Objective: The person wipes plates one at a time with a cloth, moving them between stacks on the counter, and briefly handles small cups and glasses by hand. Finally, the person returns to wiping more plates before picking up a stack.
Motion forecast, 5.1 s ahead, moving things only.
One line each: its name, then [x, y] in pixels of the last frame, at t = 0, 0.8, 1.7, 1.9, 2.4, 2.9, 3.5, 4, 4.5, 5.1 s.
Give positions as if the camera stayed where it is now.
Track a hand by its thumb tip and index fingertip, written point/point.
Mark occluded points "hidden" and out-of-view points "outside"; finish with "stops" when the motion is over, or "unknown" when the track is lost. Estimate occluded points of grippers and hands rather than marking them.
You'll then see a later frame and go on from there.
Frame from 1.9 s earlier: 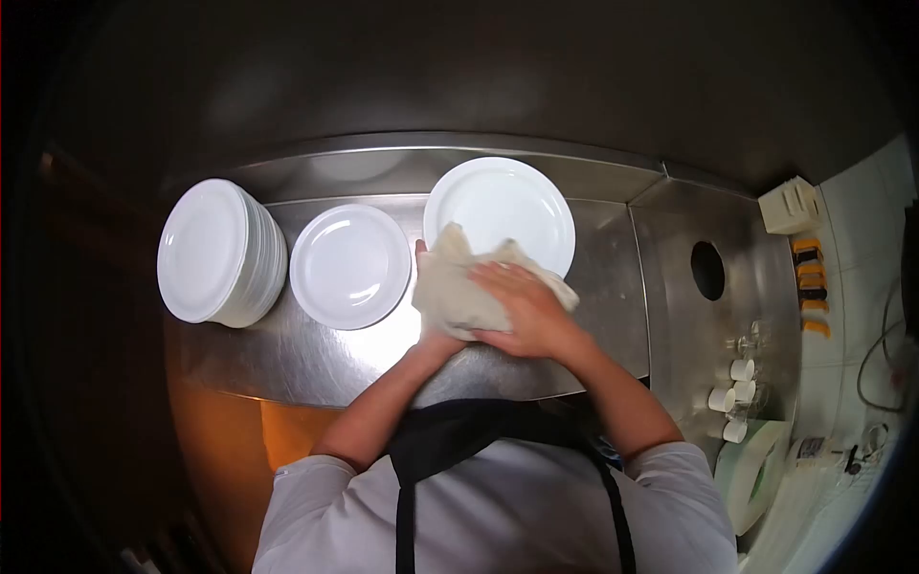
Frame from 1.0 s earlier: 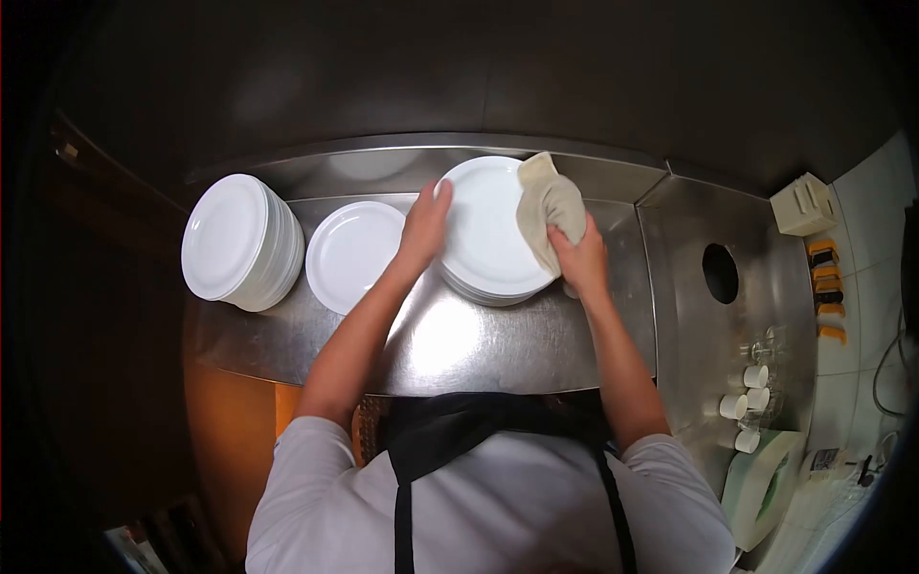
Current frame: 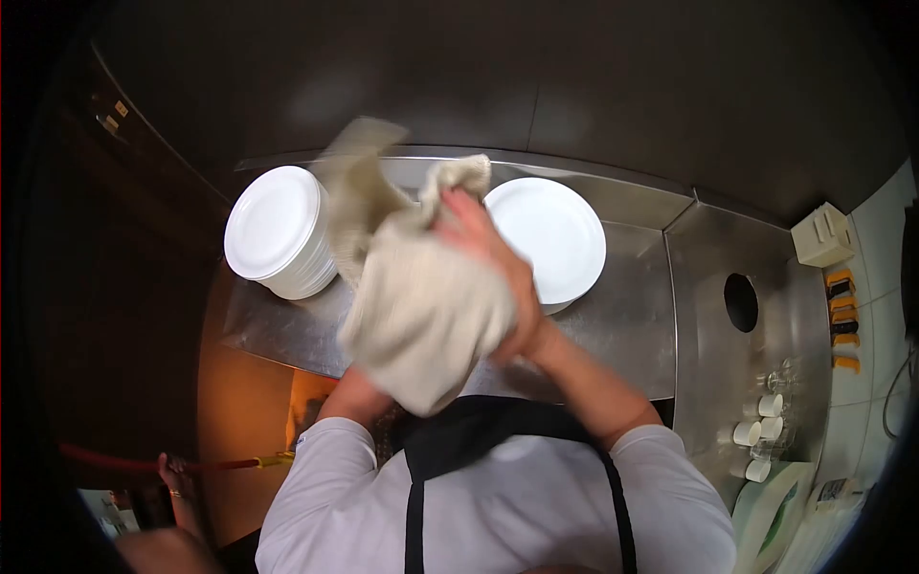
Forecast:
beige cloth: [416, 294] [493, 304] [525, 220] [460, 253] [569, 181] [590, 223] [602, 229] [481, 226] [522, 201] [597, 231]
white plate: hidden hidden [447, 271] [454, 313] [394, 307] [394, 284] [403, 262] [406, 255] stops
right hand: [448, 320]/[443, 226] [461, 349]/[470, 276] [522, 248]/[530, 196] [493, 262]/[465, 220] [568, 197]/[582, 171] [589, 231]/[602, 209] [598, 233]/[612, 215] [477, 263]/[487, 218] [508, 228]/[528, 186] [587, 248]/[604, 231]

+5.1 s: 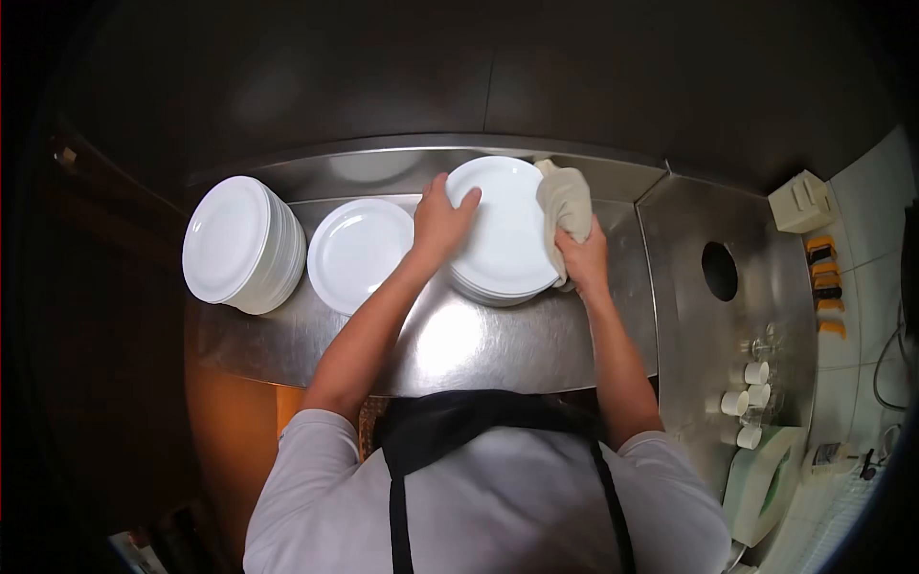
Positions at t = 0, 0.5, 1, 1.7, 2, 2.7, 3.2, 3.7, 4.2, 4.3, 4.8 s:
beige cloth: [564, 211] [486, 193] [354, 247] [408, 320] [502, 194] [359, 308] [544, 180] [538, 212] [491, 285] [524, 256] [491, 291]
white plate: [501, 225] [479, 302] [367, 319] [356, 265] [403, 187] [384, 341] [352, 311] [357, 261] [365, 253] stops
left hand: [472, 197]/[442, 176] [477, 193]/[469, 188] [389, 256]/[394, 254] [353, 212]/[360, 221] [319, 194]/[296, 163] [351, 330]/[350, 305] [331, 341]/[325, 321] [340, 297]/[312, 289] [334, 278]/[295, 266] [355, 282]/[325, 263] [406, 196]/[415, 192]
right hand: [555, 231]/[572, 211] [490, 251]/[497, 195] [358, 299]/[357, 227] [390, 358]/[395, 292] [488, 208]/[504, 178] [401, 298]/[357, 262] [538, 200]/[551, 168] [535, 230]/[557, 193] [503, 309]/[498, 259] [537, 281]/[539, 233] [495, 317]/[495, 264]

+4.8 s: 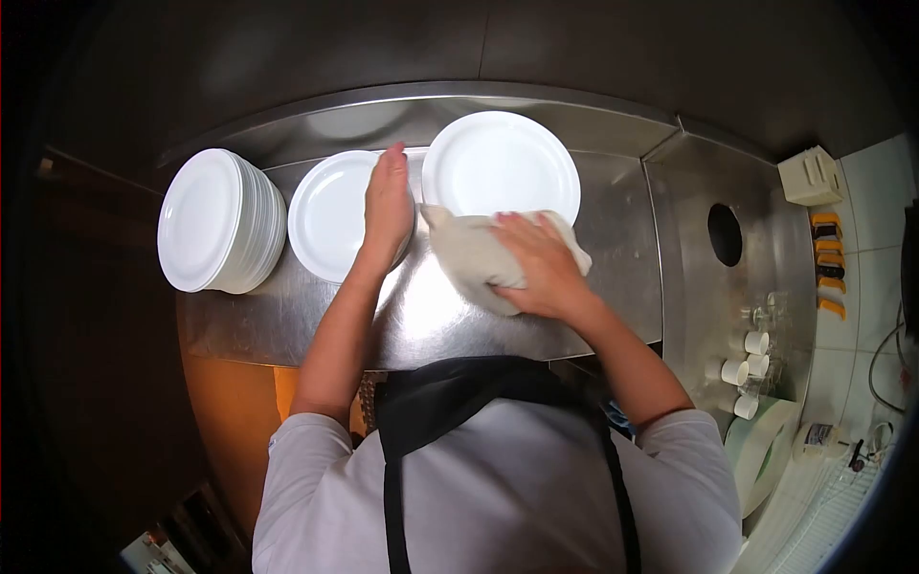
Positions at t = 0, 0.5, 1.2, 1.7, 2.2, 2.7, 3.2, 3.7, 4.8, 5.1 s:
beige cloth: [491, 255] [582, 161] [305, 360] [477, 157] [531, 122] [541, 74] [559, 170] [467, 231] [526, 173] [465, 204]
white plate: [501, 182] [518, 166] [443, 161] [365, 162] [398, 214] [358, 280] [333, 242] [349, 214] stops
left hand: [390, 152]/[402, 146] [474, 135]/[442, 128] [363, 240]/[378, 243] [288, 110]/[272, 119] [340, 293]/[338, 242] [309, 316]/[289, 263] [311, 280]/[286, 262] [316, 253]/[273, 252] [426, 221]/[420, 193] [422, 226]/[439, 203]
right hand: [496, 284]/[494, 225] [584, 179]/[605, 151] [356, 377]/[311, 250] [482, 195]/[480, 163] [494, 168]/[504, 115] [548, 116]/[566, 74] [563, 171]/[574, 143] [478, 278]/[468, 216] [529, 202]/[541, 155] [456, 226]/[451, 176]

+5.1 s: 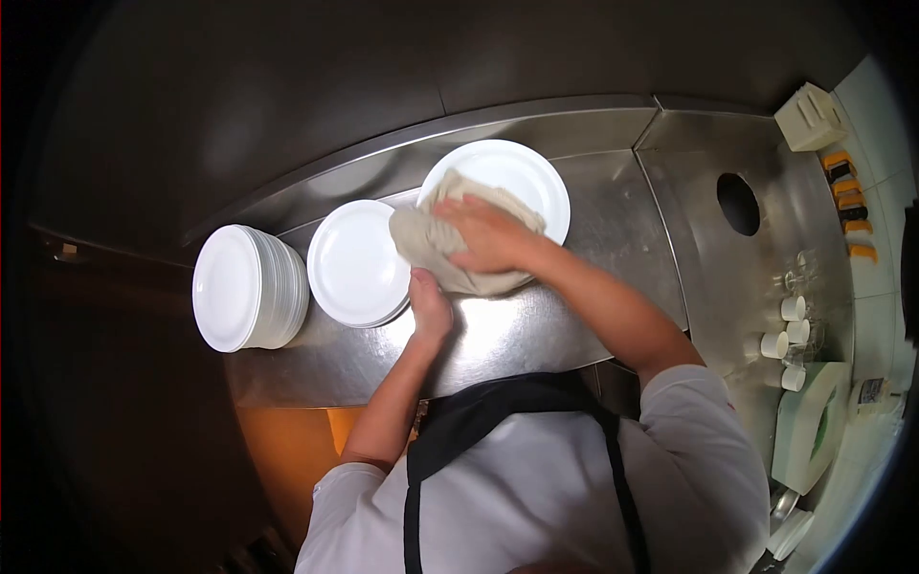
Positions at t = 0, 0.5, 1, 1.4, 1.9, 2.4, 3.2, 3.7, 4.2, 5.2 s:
beige cloth: [457, 237] [537, 203] [535, 200] [536, 198] [524, 206] [307, 350] [502, 150] [326, 291] [509, 201] [500, 226]
white plate: [494, 210] [487, 210] [484, 207] [486, 203] [464, 236] [393, 237] [380, 175] [418, 321] [361, 302] [359, 262]
left hand: [418, 267]/[436, 241] [447, 200]/[414, 188] [441, 195]/[423, 180] [449, 172]/[427, 160] [458, 134]/[442, 145] [389, 178]/[400, 174] [303, 242]/[268, 206] [369, 351]/[354, 309] [331, 331]/[314, 322] [458, 284]/[407, 259]
right hand: [452, 259]/[439, 214] [552, 223]/[574, 189] [553, 218]/[568, 183] [553, 215]/[570, 181] [512, 217]/[511, 176] [372, 366]/[294, 271] [501, 164]/[516, 128] [368, 289]/[329, 215] [519, 211]/[517, 183] [520, 252]/[517, 197]

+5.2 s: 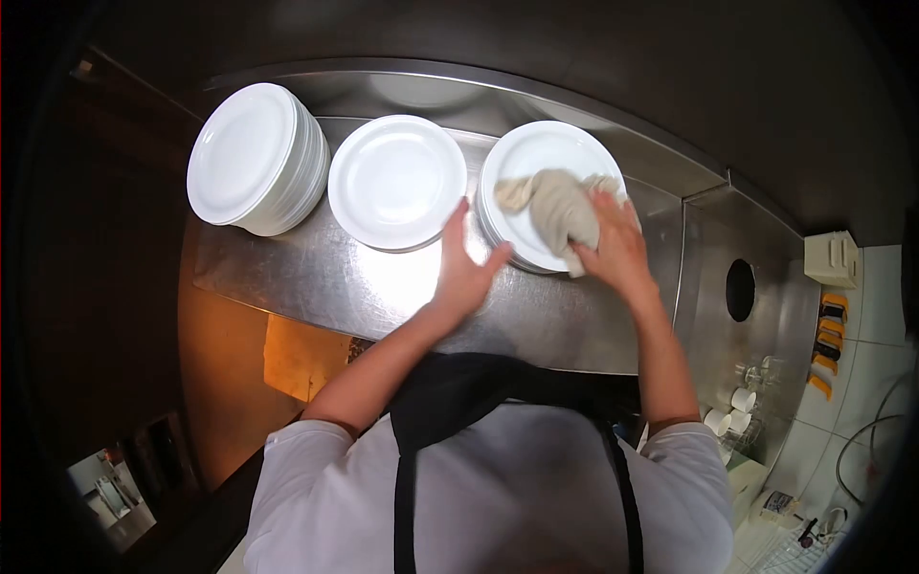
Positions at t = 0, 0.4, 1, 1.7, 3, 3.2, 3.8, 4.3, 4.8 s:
beige cloth: [560, 211] [522, 233] [517, 182] [604, 174] [412, 281] [382, 330] [594, 187] [646, 156] [410, 228]
white plate: [551, 195] [551, 195] [551, 195] [549, 188] [374, 251] [406, 232] [489, 158] [492, 178] [444, 323]
left hand: [501, 248]/[458, 201] [508, 268]/[505, 219] [542, 270]/[496, 200] [510, 148]/[504, 123] [439, 174]/[483, 188] [448, 172]/[492, 184] [436, 58]/[406, 54] [422, 248]/[426, 203] [397, 303]/[399, 248]
right hand: [568, 243]/[588, 193] [536, 274]/[534, 220] [503, 216]/[533, 168] [602, 207]/[626, 187] [443, 295]/[452, 200] [410, 382]/[373, 323] [556, 218]/[568, 187] [599, 173]/[620, 144] [433, 219]/[432, 151]

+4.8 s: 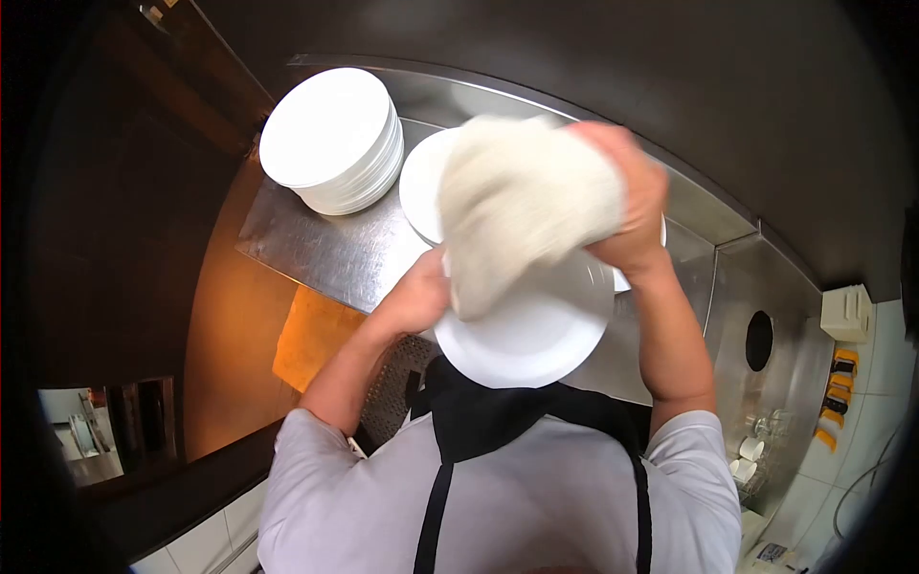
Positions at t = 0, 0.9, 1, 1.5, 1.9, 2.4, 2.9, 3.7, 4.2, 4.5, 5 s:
beige cloth: [524, 198] [617, 201] [581, 221] [595, 193] [613, 226] [604, 271] [668, 218] [638, 332] [634, 312] [609, 345] [627, 307]
white plate: [523, 298] [491, 195] [525, 187] stops
white plate: [603, 223] [603, 223] [603, 223] [603, 223] [603, 223] [603, 223] [616, 213] [580, 249] [562, 274] [569, 265] [554, 264]
left hand: [463, 290]/[473, 239] [436, 218]/[397, 210] [437, 217]/[393, 212] [602, 290]/[543, 226] [614, 294]/[548, 220] [575, 286]/[560, 236] [587, 183]/[566, 161] [585, 194]/[622, 207] [581, 249]/[609, 216] [633, 222]/[650, 240] [574, 162]/[585, 187]
right hand: [541, 197]/[558, 139] [575, 215]/[609, 170] [555, 249]/[573, 195] [570, 219]/[590, 173] [626, 248]/[640, 203] [599, 292]/[611, 251] [663, 231]/[689, 220] [630, 385]/[660, 288] [625, 374]/[646, 268] [587, 407]/[604, 359] [622, 376]/[645, 281]

